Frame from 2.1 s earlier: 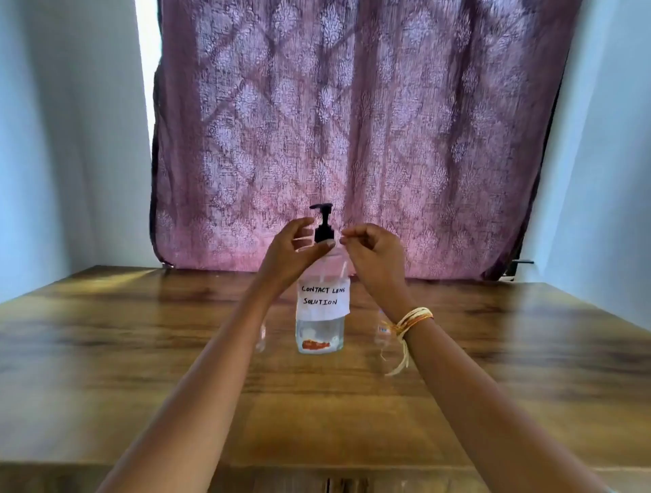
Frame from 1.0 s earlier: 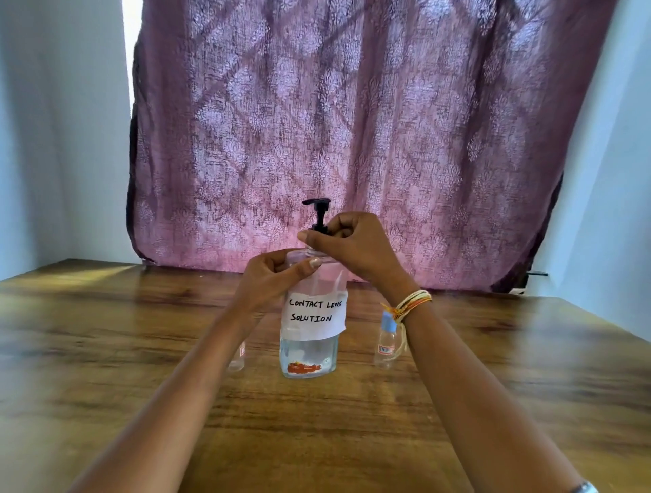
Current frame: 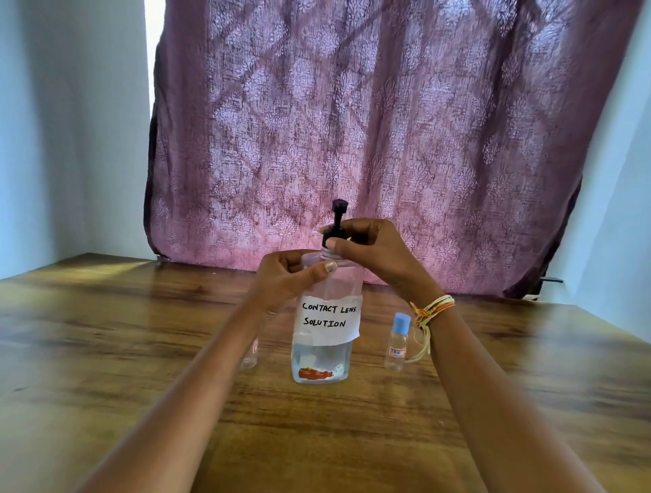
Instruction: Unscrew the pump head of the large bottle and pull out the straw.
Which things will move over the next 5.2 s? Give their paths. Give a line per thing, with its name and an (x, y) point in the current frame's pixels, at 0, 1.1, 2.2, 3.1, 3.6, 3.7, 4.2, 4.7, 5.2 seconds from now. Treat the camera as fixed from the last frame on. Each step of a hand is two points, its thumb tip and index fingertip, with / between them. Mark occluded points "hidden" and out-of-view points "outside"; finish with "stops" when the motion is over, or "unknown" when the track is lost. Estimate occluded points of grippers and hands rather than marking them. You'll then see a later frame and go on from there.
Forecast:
right hand: (326, 247)/(325, 233) (329, 244)/(329, 228) (333, 235)/(321, 223) (323, 240)/(326, 227) stops

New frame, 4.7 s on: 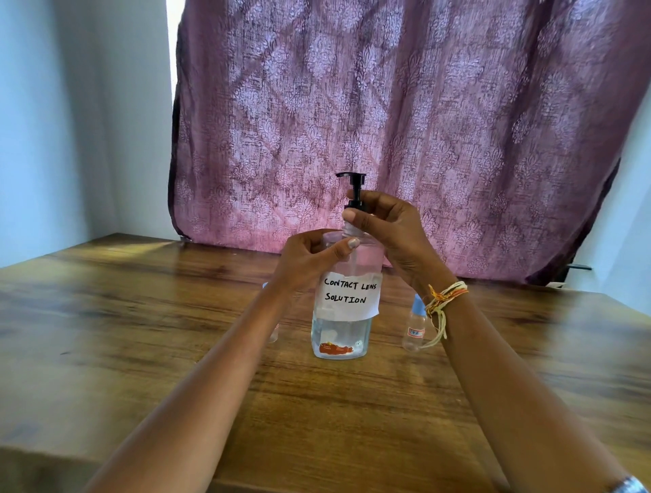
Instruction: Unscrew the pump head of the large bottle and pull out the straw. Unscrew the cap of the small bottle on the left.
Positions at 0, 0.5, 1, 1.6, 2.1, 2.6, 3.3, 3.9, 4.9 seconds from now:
large clear bottle labeled contact lens solution: (346, 295) (346, 295) (346, 293) (347, 295) (349, 301) (350, 302) (353, 299) (372, 303) (367, 300)
black pump head with straw: (355, 210) (353, 211) (353, 199) (396, 140) (471, 112) (487, 202) (473, 385) (501, 372) (482, 365)
left hand: (356, 243)/(351, 247) (355, 244)/(351, 247) (358, 239)/(357, 242) (365, 247)/(354, 257) (364, 251)/(359, 250) (357, 242)/(354, 240) (351, 240)/(344, 233) (370, 243)/(371, 231) (361, 266)/(352, 233)
right hand: (346, 218)/(347, 200) (347, 217)/(346, 204) (360, 201)/(355, 194) (395, 145)/(392, 137) (463, 94)/(465, 89) (473, 155)/(465, 167) (454, 316)/(458, 320) (457, 309)/(462, 320) (450, 281)/(440, 277)

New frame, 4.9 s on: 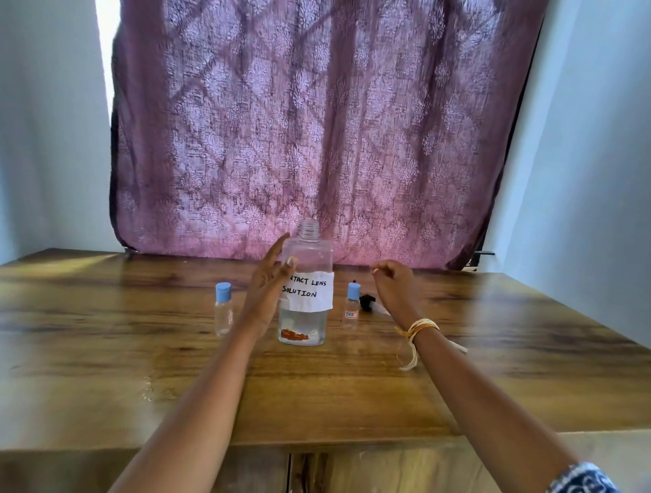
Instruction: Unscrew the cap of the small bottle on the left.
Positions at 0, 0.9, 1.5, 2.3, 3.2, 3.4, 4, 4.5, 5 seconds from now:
small clear bottle: (223, 317) (222, 320) (258, 350) (260, 354) (254, 351) (255, 354) (257, 350) stops
small light blue cap: (223, 292) (223, 294) (258, 323) (261, 326) (254, 319) stops
left hand: (298, 261)/(291, 235) (239, 318)/(221, 313) (263, 358)/(268, 337) (270, 361)/(272, 348) (263, 351)/(268, 340) (263, 352)/(266, 348) (266, 351)/(265, 348) stops
right hand: (376, 271)/(368, 268) (263, 339)/(262, 351) (265, 326)/(271, 319) (245, 334)/(265, 328) (248, 330)/(253, 304) (241, 336)/(255, 302) (251, 329)/(254, 304) (252, 328)/(257, 305) (258, 327)/(257, 304)

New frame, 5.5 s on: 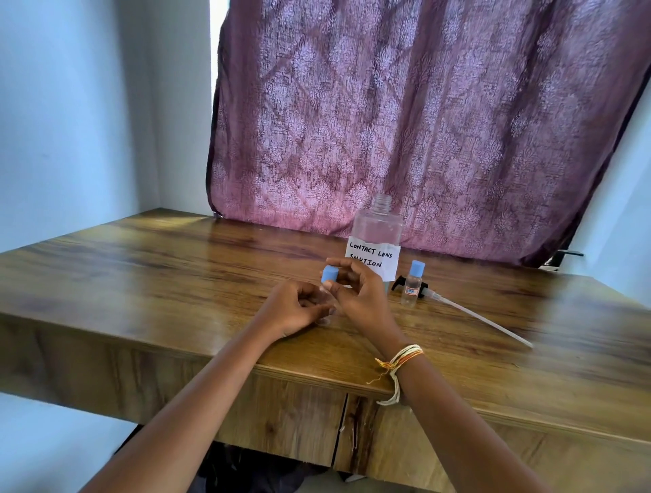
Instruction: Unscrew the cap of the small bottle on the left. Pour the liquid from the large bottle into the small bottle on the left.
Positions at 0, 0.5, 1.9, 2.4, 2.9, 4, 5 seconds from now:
large clear bottle labeled contact lens solution: (373, 253) (373, 253) (373, 253) (370, 255) (368, 252) (361, 235) (367, 237)
small clear bottle: (324, 305) (330, 301) (334, 303) (328, 293) (329, 273) (325, 259) (322, 263)
small light blue cap: (330, 274) (352, 267) (412, 317) stops
left hand: (332, 310)/(328, 301) (329, 320)/(329, 298) (344, 313)/(338, 295) (335, 303)/(334, 291) (335, 281)/(340, 265) (331, 257)/(331, 247) (326, 262)/(330, 254)
right hand: (326, 284)/(328, 263) (349, 277)/(357, 270) (408, 268)/(415, 254) (356, 250)/(376, 230) (353, 248)/(375, 224) (340, 249)/(359, 207) (352, 252)/(356, 214)

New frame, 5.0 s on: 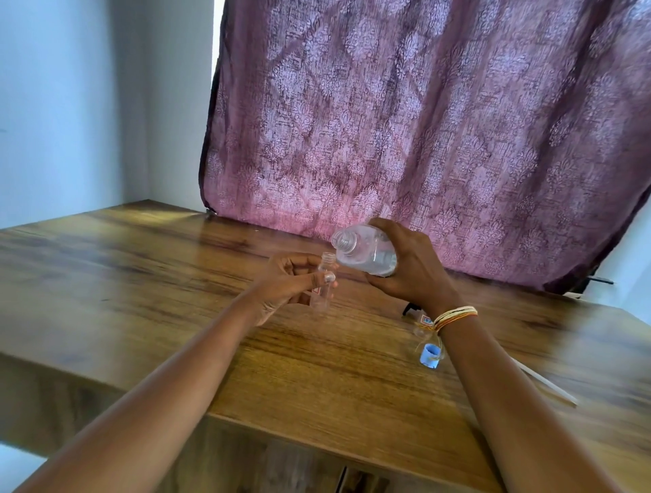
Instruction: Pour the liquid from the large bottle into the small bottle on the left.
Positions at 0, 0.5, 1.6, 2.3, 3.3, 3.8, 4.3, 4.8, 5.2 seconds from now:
left hand: (329, 281)/(334, 270) (330, 281)/(334, 269) (332, 283)/(332, 272) (334, 285)/(333, 274) (326, 281)/(318, 277) (329, 284)/(332, 271) (329, 284)/(330, 272) (327, 278)/(323, 269) (330, 283)/(330, 269)
right hand: (361, 270)/(368, 223) (365, 268)/(367, 227) (366, 260)/(367, 226) (366, 257)/(369, 226) (371, 254)/(370, 226) stops

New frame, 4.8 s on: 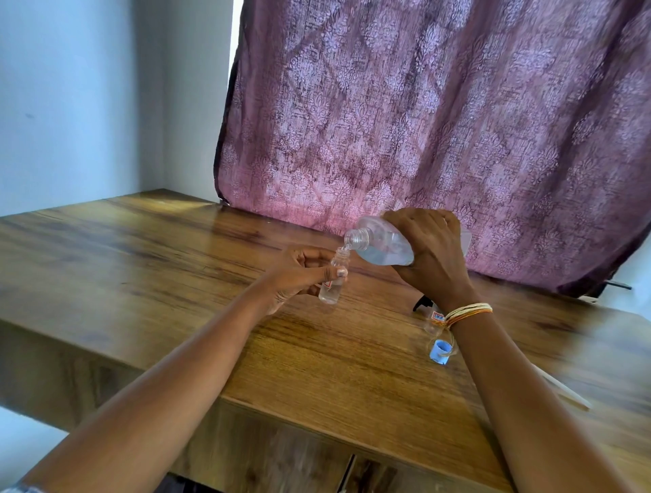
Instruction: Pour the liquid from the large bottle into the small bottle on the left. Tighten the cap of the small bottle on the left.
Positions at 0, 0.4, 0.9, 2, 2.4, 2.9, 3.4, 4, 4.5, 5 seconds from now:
large clear bottle labeled contact lens solution: (404, 242) (404, 242) (404, 242) (393, 236) (391, 249) (376, 258) stops
small clear bottle: (335, 275) (335, 276) (335, 277) (336, 275) (336, 277) (336, 279) (338, 286) (362, 310) (413, 327) (430, 338)
small light blue cap: (440, 352) (440, 352) (440, 352) (440, 352) (440, 352) (440, 352) (440, 352) (440, 352) (450, 345) (463, 314)
left hand: (340, 270)/(334, 262) (342, 275)/(342, 262) (342, 277)/(344, 265) (343, 277)/(347, 257) (344, 279)/(349, 262) (342, 279)/(345, 264) (347, 289)/(349, 274) (369, 313)/(368, 295) (427, 327)/(422, 310) (450, 342)/(439, 321)
right hand: (384, 245)/(386, 218) (384, 245)/(387, 216) (384, 245)/(387, 216) (368, 255)/(392, 205) (374, 240)/(405, 210) (359, 267)/(381, 226) (362, 283)/(373, 249) (460, 314)/(459, 307) (441, 349)/(454, 326) (455, 320)/(455, 301)

